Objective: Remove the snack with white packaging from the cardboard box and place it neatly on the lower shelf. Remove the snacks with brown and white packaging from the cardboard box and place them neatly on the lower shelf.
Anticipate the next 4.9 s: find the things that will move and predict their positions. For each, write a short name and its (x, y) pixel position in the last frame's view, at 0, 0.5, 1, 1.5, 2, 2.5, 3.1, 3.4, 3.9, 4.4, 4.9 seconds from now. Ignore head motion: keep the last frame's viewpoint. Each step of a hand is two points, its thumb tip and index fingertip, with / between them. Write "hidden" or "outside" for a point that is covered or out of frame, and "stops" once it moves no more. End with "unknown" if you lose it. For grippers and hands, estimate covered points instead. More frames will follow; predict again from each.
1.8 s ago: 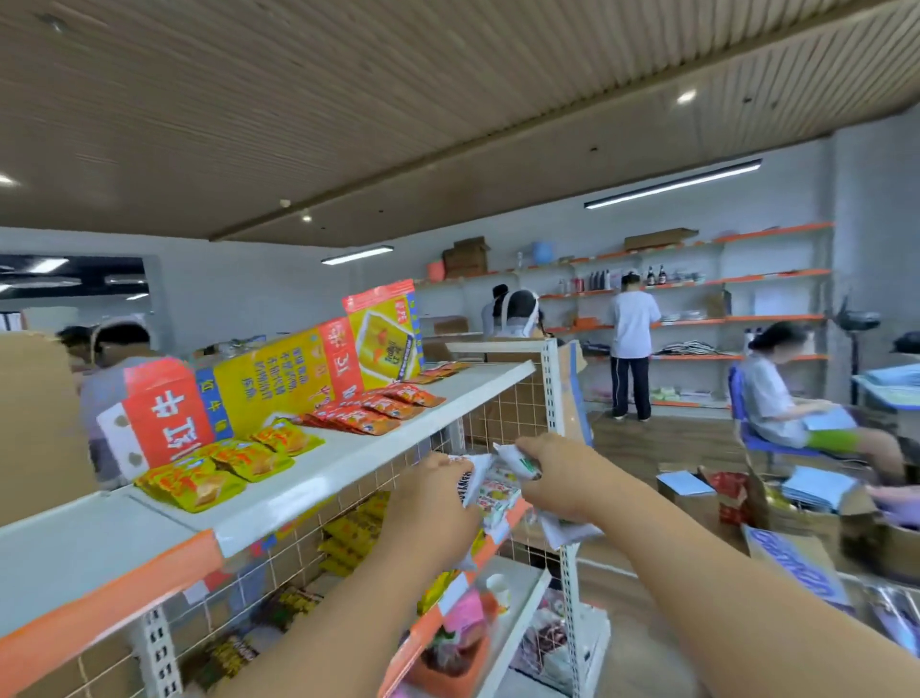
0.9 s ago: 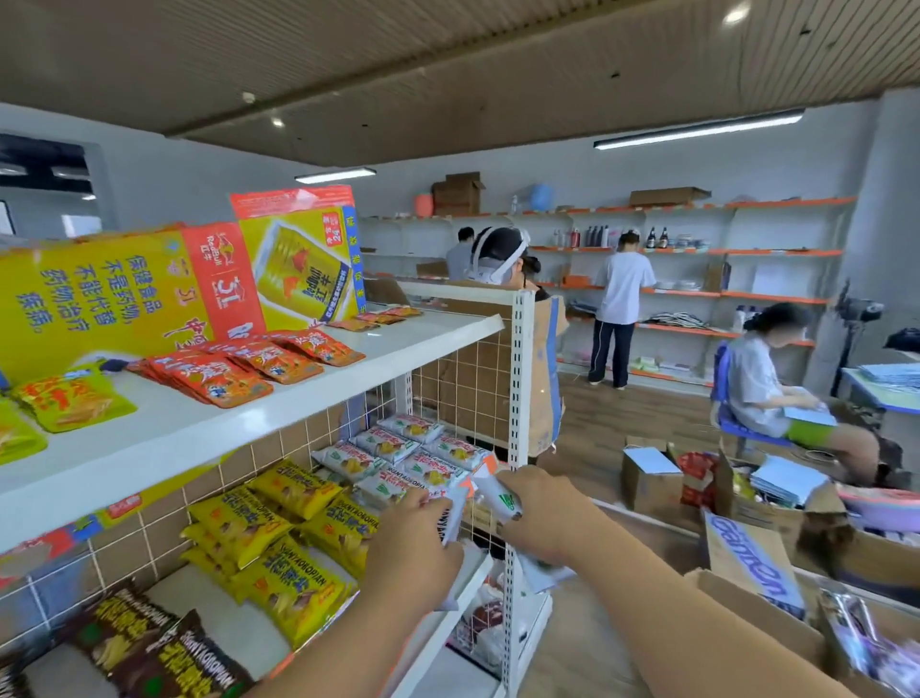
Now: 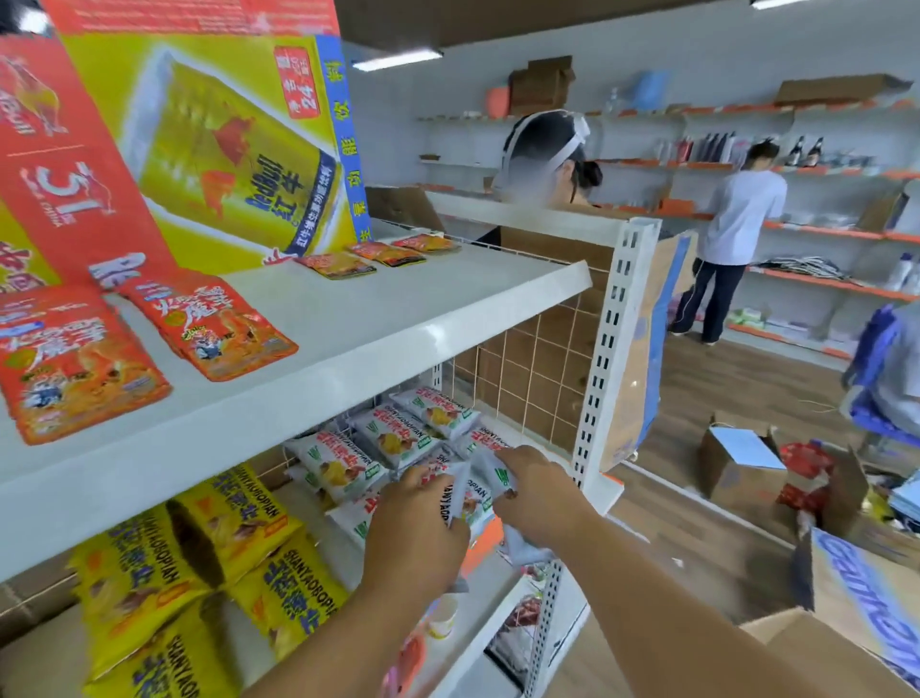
white snack packet: (454, 496) (459, 453) (447, 466) (447, 462) (456, 468) (489, 477) hidden hidden hidden hidden hidden
white snack packet: (503, 492) (492, 442) (485, 438) (484, 434) (493, 436) (548, 443) hidden hidden hidden hidden hidden
left hand: (458, 521)/(448, 476) (471, 461)/(460, 459) (476, 462)/(439, 443) (476, 462)/(438, 440) (478, 458)/(440, 437) (486, 526)/(416, 494) unknown
right hand: (504, 501)/(497, 456) (483, 445)/(472, 421) (476, 459)/(460, 420) (478, 457)/(459, 420) (479, 454)/(463, 416) (488, 519)/(465, 460) unknown

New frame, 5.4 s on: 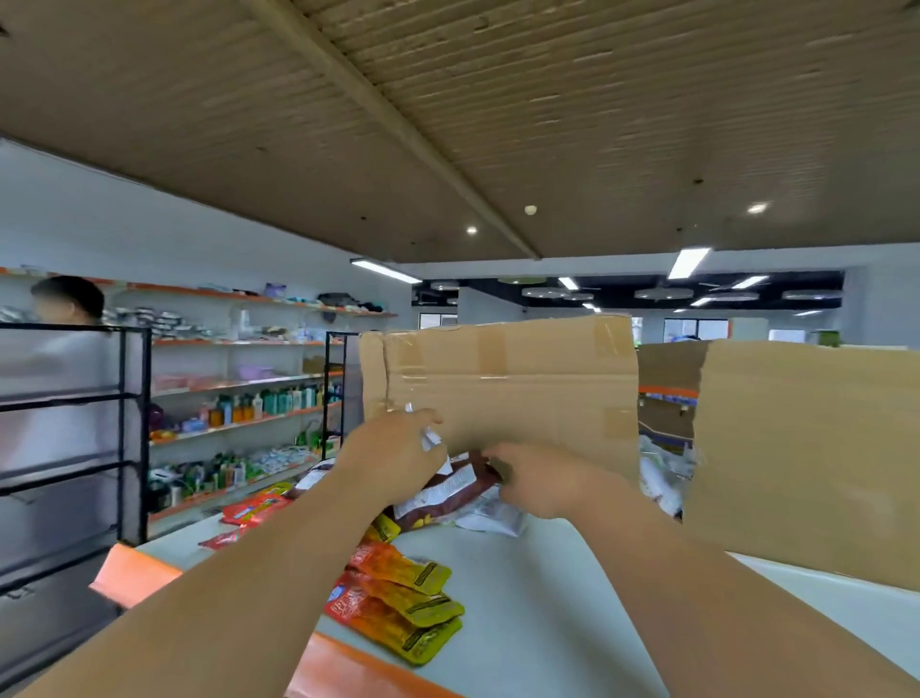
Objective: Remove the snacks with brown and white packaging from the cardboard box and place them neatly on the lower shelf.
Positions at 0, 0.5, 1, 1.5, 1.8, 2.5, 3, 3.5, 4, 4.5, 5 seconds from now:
white snack packet: (431, 439) (455, 451) (717, 523) (760, 690) (775, 675) (770, 669) (768, 661) (758, 667) (768, 657) (794, 656) outside
brown snack packet: (447, 491) (516, 470) (901, 536) outside outside outside outside outside outside outside (867, 678)
left hand: (442, 440)/(444, 419) (468, 383)/(459, 406) (742, 425)/(691, 442) (834, 665)/(780, 644) (809, 649)/(773, 576) (793, 639)/(782, 599) (792, 629)/(784, 596) (789, 625)/(775, 606) (749, 570)/(757, 544) (798, 642)/(749, 550) outside/(783, 637)
right hand: (505, 483)/(486, 484) (563, 402)/(550, 406) (880, 443)/(911, 452) outside outside/(842, 556) outside/(896, 564) outside/(897, 663) outside (905, 662)/(856, 621) (875, 646)/(898, 668) (839, 681)/(797, 628)

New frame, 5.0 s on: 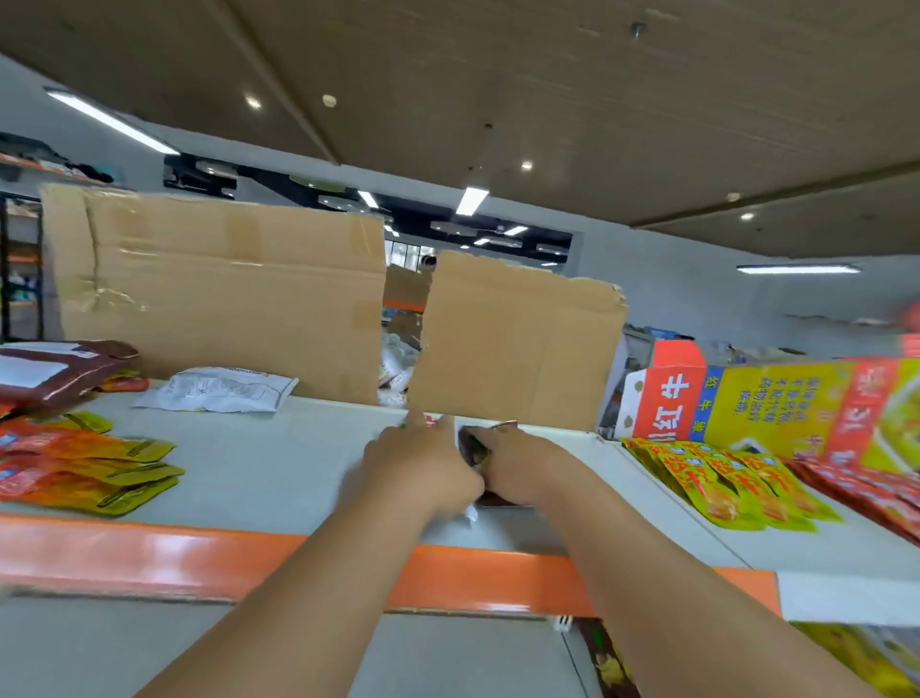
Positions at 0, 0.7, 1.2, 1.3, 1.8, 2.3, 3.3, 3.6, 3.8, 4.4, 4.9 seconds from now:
white snack packet: (467, 496) (653, 459) outside outside outside outside outside outside outside outside outside
brown snack packet: (482, 463) (699, 489) outside outside outside (664, 678) (611, 639) stops
left hand: (461, 489)/(449, 455) (632, 490)/(646, 411) outside outside outside outside outside/(628, 671) outside/(694, 673) outside/(770, 689) outside outside
right hand: (475, 474)/(464, 452) (728, 515)/(708, 449) outside outside outside outside/(683, 662) (638, 661)/(637, 622) outside/(723, 681) outside outside outside

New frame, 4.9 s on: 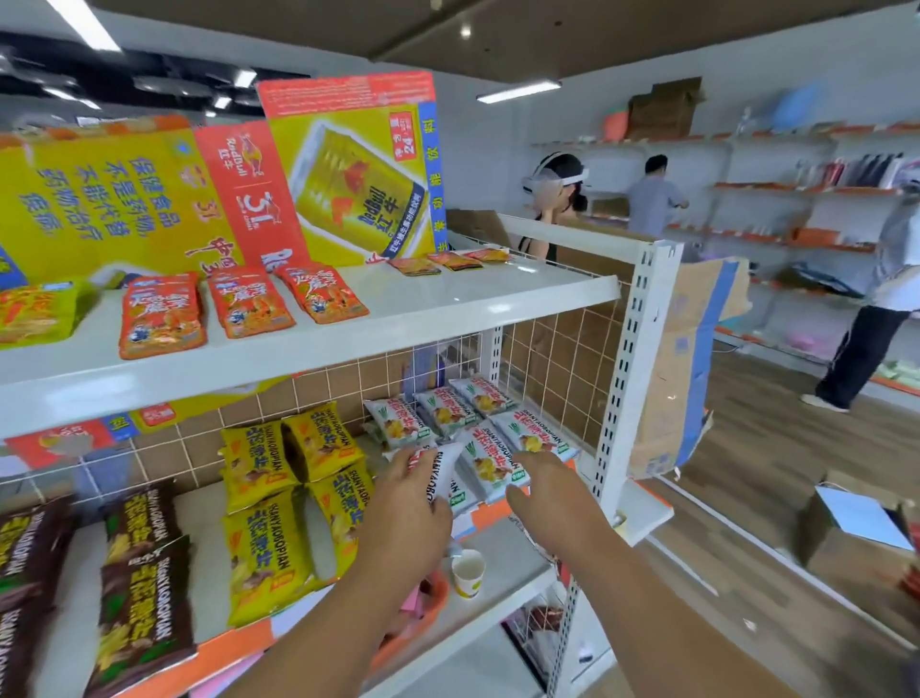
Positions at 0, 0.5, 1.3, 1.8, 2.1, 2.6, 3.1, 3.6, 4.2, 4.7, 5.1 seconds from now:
white snack packet: (438, 474) (435, 425) (411, 397) (399, 400) (406, 398) (422, 405) (422, 405) hidden hidden hidden hidden
left hand: (434, 495)/(430, 443) (436, 438)/(430, 399) (420, 399)/(410, 376) (428, 404)/(397, 378) (434, 396)/(402, 370) (446, 427)/(414, 399) (352, 515)/(282, 484) unknown
right hand: (508, 481)/(511, 447) (490, 423)/(488, 400) (454, 413)/(454, 411) (456, 404)/(451, 390) (461, 400)/(457, 389) (453, 420)/(450, 413) (371, 485)/(349, 448) unknown

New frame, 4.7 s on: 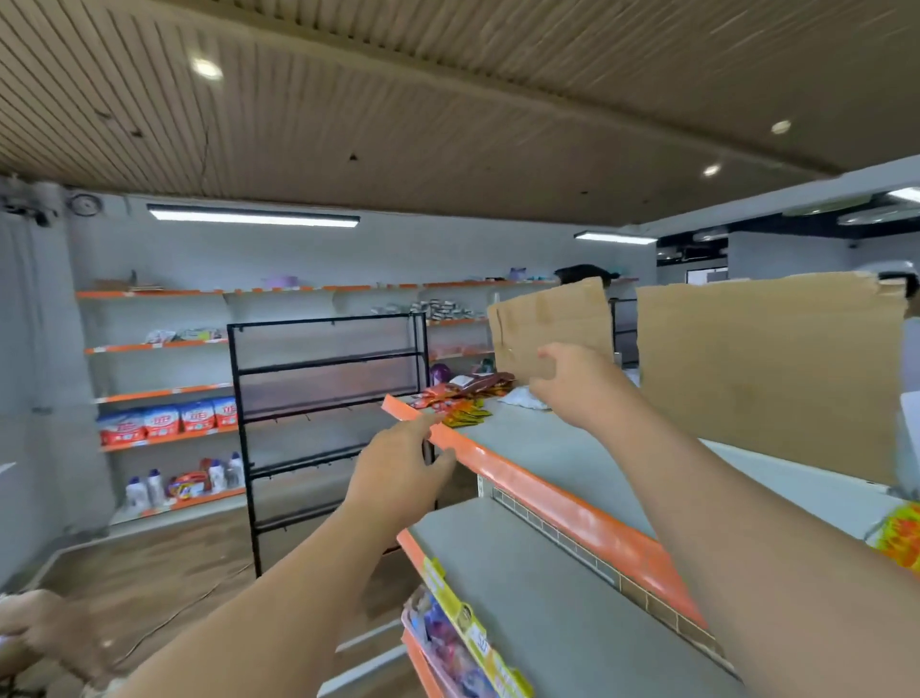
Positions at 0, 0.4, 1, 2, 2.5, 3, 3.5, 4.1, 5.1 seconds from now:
brown snack packet: (479, 383) (479, 383) (468, 376) (497, 364) (547, 417) (565, 420) (565, 420) (570, 426) (556, 437)
white snack packet: (526, 397) (526, 397) (526, 397) (542, 387) (628, 434) (641, 449) (646, 451) (636, 445) (656, 459)
left hand: (449, 450)/(440, 415) (450, 418)/(447, 391) (463, 378)/(465, 361) (486, 361)/(486, 360) (529, 374)/(529, 370) (565, 433)/(581, 402) (551, 426)/(569, 397) (547, 422)/(565, 398) (542, 422)/(548, 420)
right hand: (539, 380)/(540, 361) (523, 353)/(518, 337) (520, 364)/(526, 365) (555, 372)/(544, 372) (657, 409)/(657, 415) (607, 456)/(628, 425) (618, 451)/(648, 413) (618, 449)/(660, 456) (656, 427)/(636, 436)

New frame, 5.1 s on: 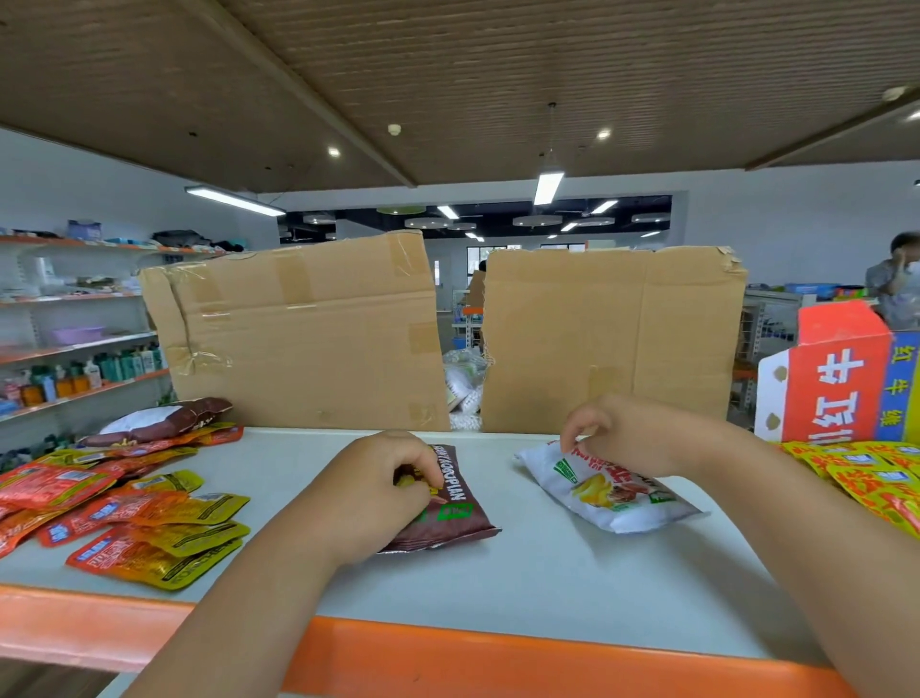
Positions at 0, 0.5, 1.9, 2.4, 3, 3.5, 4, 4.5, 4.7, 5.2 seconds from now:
brown snack packet: (436, 504) (446, 505) (784, 594) hidden outside outside outside outside outside outside
white snack packet: (607, 488) (607, 488) outside hidden outside outside outside outside outside outside
left hand: (417, 487)/(446, 485) (464, 474)/(471, 474) (751, 595)/(797, 474) unknown
right hand: (589, 443)/(567, 462) (558, 465)/(558, 431) outside/(864, 512) unknown

